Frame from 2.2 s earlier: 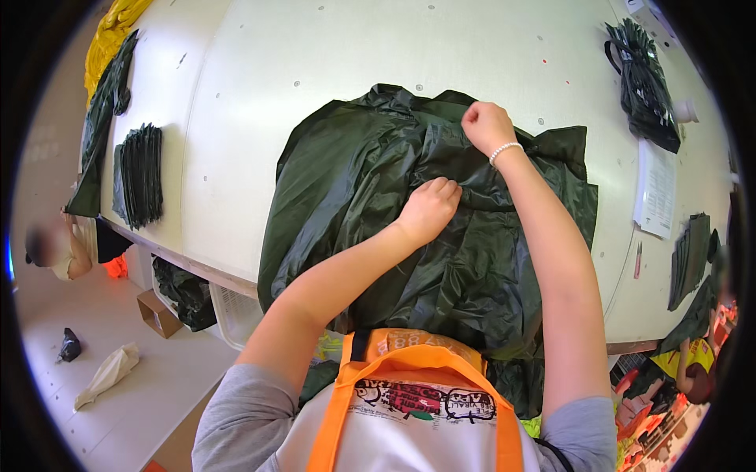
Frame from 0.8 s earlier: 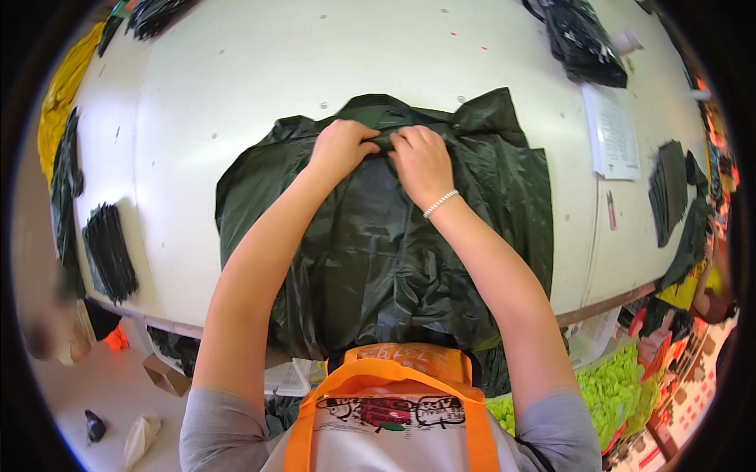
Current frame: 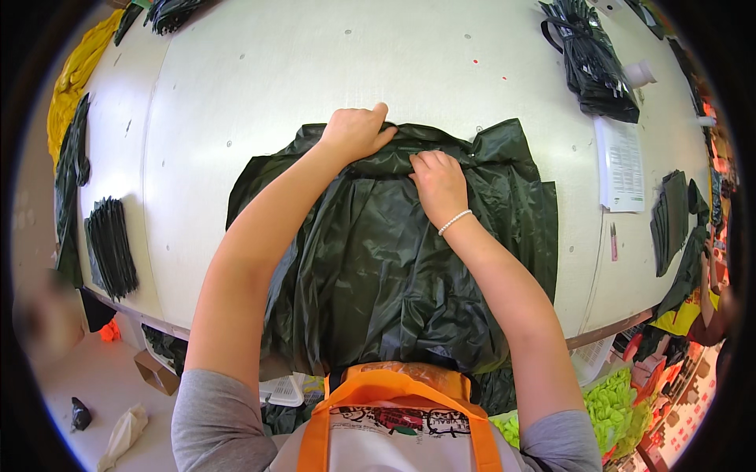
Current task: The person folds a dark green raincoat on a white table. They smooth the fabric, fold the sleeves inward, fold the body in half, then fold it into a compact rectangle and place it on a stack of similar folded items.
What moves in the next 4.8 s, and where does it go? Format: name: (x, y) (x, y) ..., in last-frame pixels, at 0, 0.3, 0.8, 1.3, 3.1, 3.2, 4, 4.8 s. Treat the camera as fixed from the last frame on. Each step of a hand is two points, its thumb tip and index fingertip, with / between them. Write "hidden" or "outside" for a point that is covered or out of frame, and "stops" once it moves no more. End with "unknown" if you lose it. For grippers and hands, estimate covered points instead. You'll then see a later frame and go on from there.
dark green raincoat: (392, 248) (393, 245) (388, 245) (396, 252) (417, 246) (419, 246) (409, 248) (373, 249)
small pink thread snips: (613, 242) (613, 242) (613, 242) (613, 242) (613, 242) (613, 242) (613, 242) (419, 139)
left hand: (391, 130)/(372, 123) (406, 121)/(392, 119) (356, 138)/(360, 129) (448, 165)/(448, 130) (371, 129)/(366, 133) (368, 130)/(364, 135) (311, 144)/(301, 136) (334, 138)/(330, 136)
right hand: (413, 177)/(413, 159) (412, 173)/(411, 162) (413, 132)/(428, 130) (469, 141)/(469, 123) (491, 138)/(493, 136) (488, 137)/(490, 135) (581, 183)/(589, 175) (437, 145)/(440, 130)

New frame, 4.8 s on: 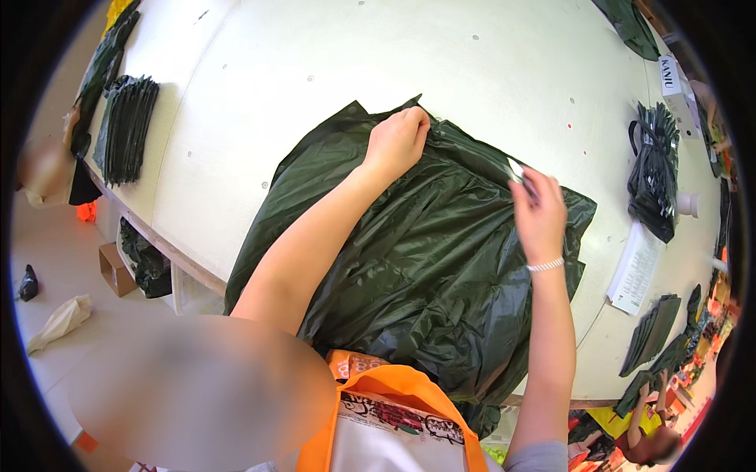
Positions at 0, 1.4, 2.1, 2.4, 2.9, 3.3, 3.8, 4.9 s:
dark green raincoat: (413, 248) (415, 249) (417, 270) (419, 305) (424, 323) (426, 329) (426, 335) (425, 337)
small pink thread snips: (522, 178) (438, 124) (418, 173) (411, 320) (484, 442) (461, 470) (427, 465) (425, 470)
left hand: (426, 127)/(423, 124) (424, 139)/(422, 137) (391, 179)/(386, 157) (409, 248)/(415, 237) (431, 333)/(435, 314) (439, 345)/(442, 330) (438, 348)/(430, 347) (438, 353)/(430, 355)
right hand: (518, 185)/(526, 173) (452, 130)/(460, 124) (438, 169)/(438, 156) (450, 256)/(444, 240) (488, 319)/(494, 310) (485, 352)/(493, 343) (458, 384)/(478, 377) (452, 385)/(476, 379)

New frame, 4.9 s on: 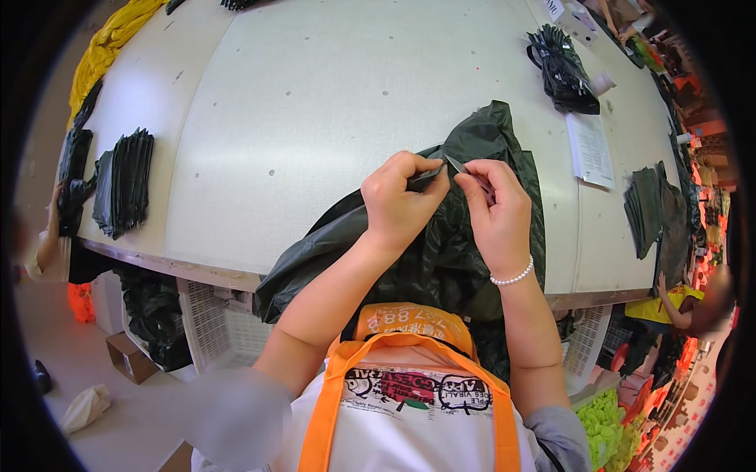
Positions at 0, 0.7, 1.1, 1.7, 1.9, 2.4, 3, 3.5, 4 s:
dark green raincoat: (439, 250) (422, 203) (406, 213) (429, 210) (428, 212) (431, 209) (426, 199) (407, 211) (371, 221)
small pink thread snips: (465, 172) (520, 143) (528, 125) (556, 129) (540, 149) (540, 149) (555, 178) (580, 213) (580, 213)
left hand: (437, 166)/(431, 163) (451, 115)/(448, 88) (484, 137)/(481, 126) (525, 132)/(518, 130) (520, 131)/(514, 130) (516, 112)/(509, 111) (314, 352)/(297, 342) (369, 270)/(360, 269) (473, 186)/(470, 188)
right hand: (459, 177)/(472, 168) (507, 148)/(512, 143) (514, 132)/(513, 135) (538, 134)/(537, 137) (528, 157)/(531, 156) (527, 156)/(530, 156) (548, 186)/(553, 183) (510, 210)/(533, 194) (463, 231)/(459, 220)

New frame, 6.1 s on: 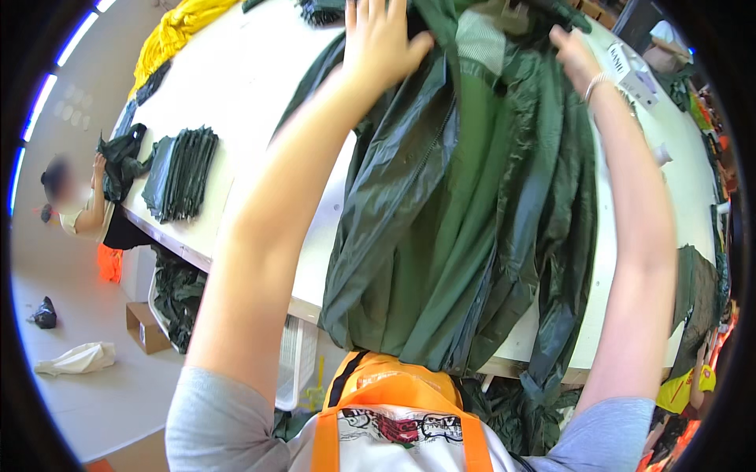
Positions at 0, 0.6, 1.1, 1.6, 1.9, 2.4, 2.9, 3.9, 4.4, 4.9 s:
dark green raincoat: (461, 189) (431, 214) (411, 236) (427, 244) (427, 245) (428, 243) (435, 247) (436, 249) (438, 252) (439, 256)
left hand: (433, 36)/outside (345, 269)/(315, 248) (277, 214)/(273, 215) (421, 323)/(413, 320) (420, 333)/(413, 332) (407, 313)/(411, 314) (420, 315)/(425, 318) (438, 321)/(436, 321) (424, 330)/(427, 330) (426, 336)/(425, 336)
right hand: (551, 30)/(561, 33) (466, 291)/(490, 268) (533, 306)/(538, 306) (437, 323)/(438, 304) (420, 313)/(423, 314) (434, 322)/(447, 314) (495, 326)/(493, 338) (429, 339)/(430, 347) (438, 343)/(436, 344) (438, 343)/(436, 343)

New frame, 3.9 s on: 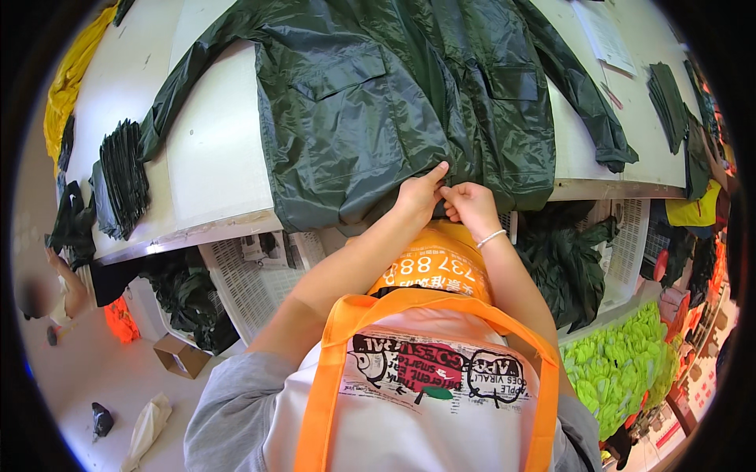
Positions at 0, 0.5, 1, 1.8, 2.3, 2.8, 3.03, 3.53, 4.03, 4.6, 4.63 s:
dark green raincoat: (408, 94) (412, 95) (415, 99) (403, 103) (403, 98) (409, 62) (404, 52) (397, 47) (396, 55) stops
left hand: (443, 164)/(441, 166) (431, 180)/(434, 180) (436, 185)/(435, 188) (430, 261)/(400, 250) (434, 247)/(418, 261) outside/(370, 8) outside/(383, 0) outside (400, 23)/(386, 41) (397, 28)/(393, 41) (395, 28)/(393, 41)
right hand: (442, 189)/(445, 198) (453, 188)/(451, 191) (453, 187)/(451, 189) (411, 5)/(411, 7) outside outside outside outside (406, 42)/(410, 40) (398, 37)/(401, 36) (396, 38)/(401, 37)

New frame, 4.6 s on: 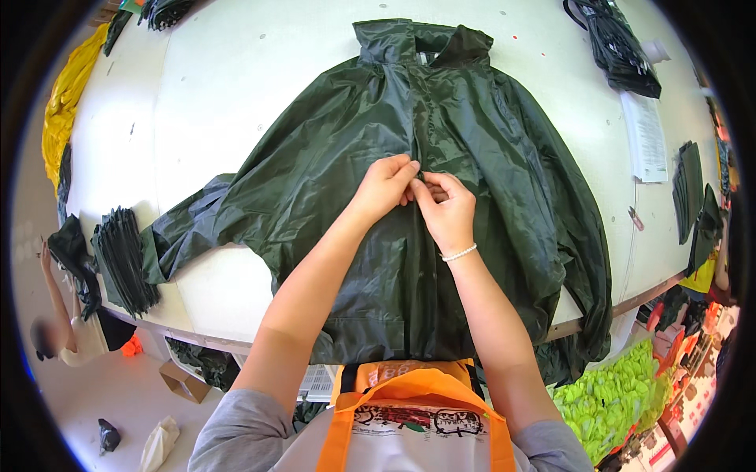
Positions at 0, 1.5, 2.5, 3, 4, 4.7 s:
dark green raincoat: (416, 206) (395, 213) (390, 185) (388, 201) (396, 233) (402, 240)
left hand: (415, 163)/(411, 182) (282, 270)/(248, 248) (393, 170)/(390, 184) (383, 178)/(380, 194) (409, 277)/(403, 283) (311, 274)/(287, 252)
right hand: (415, 181)/(421, 177) (518, 224)/(537, 194) (397, 181)/(403, 177) (398, 171)/(405, 170) (409, 286)/(418, 286) (513, 234)/(534, 211)

